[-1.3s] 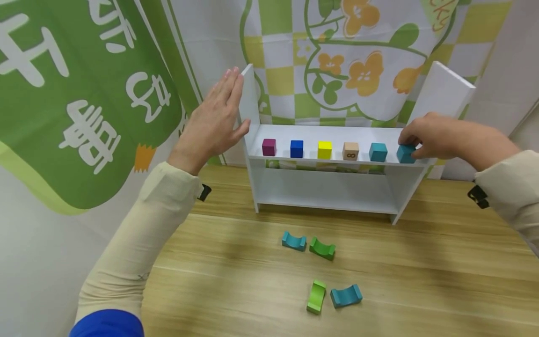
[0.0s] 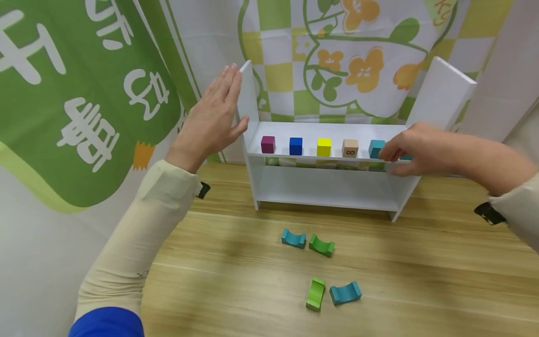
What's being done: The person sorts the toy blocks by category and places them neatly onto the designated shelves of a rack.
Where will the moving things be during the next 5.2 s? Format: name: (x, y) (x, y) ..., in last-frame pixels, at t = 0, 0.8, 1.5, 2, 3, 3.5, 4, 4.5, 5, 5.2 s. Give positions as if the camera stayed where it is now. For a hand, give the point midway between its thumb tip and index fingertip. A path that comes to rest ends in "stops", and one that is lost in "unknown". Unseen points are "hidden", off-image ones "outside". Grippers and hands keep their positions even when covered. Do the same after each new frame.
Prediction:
green arch block: (322, 245) (322, 245) (322, 245) (319, 245) (289, 204) (276, 193) stops
right hand: (376, 170) (340, 219) (319, 247) (317, 242) (288, 203) (275, 193) (271, 193) (279, 189) (294, 218) (295, 231)

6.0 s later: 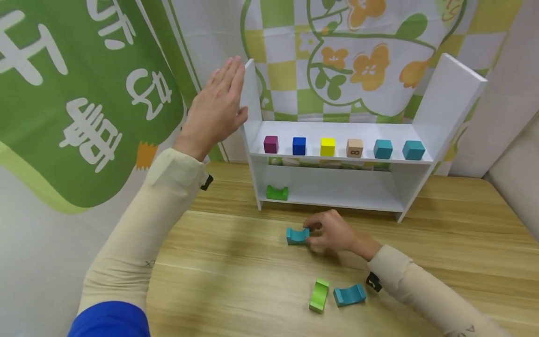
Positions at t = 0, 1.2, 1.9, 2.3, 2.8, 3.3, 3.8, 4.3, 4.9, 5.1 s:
teal arch block: (297, 236) (309, 196) stops
teal arch block: (349, 296) (349, 296) (349, 296) (349, 296) (349, 296) (349, 296) (349, 293) (349, 257) (345, 206) (345, 200)
right hand: (297, 231) (307, 195) (309, 193) (314, 197) (325, 235) (340, 277) (345, 288) (346, 253) (344, 205) (343, 200)

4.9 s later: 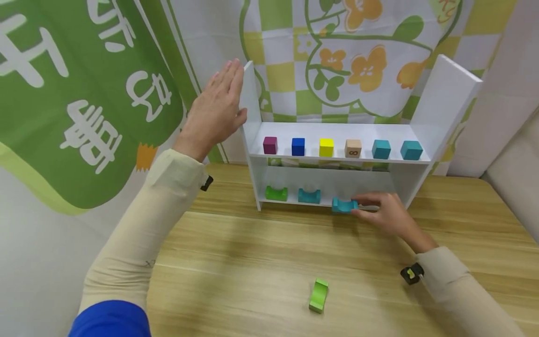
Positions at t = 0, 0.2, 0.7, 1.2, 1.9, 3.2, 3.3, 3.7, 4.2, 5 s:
lime green arch block: (318, 296) (318, 296) (318, 296) (318, 296) (318, 296) (317, 293) (318, 289) (333, 265) (362, 240) (377, 207)
right hand: (343, 206) (342, 200) (340, 198) (341, 196) (327, 221) (309, 283) (311, 280) (328, 257) (358, 235) (373, 207)

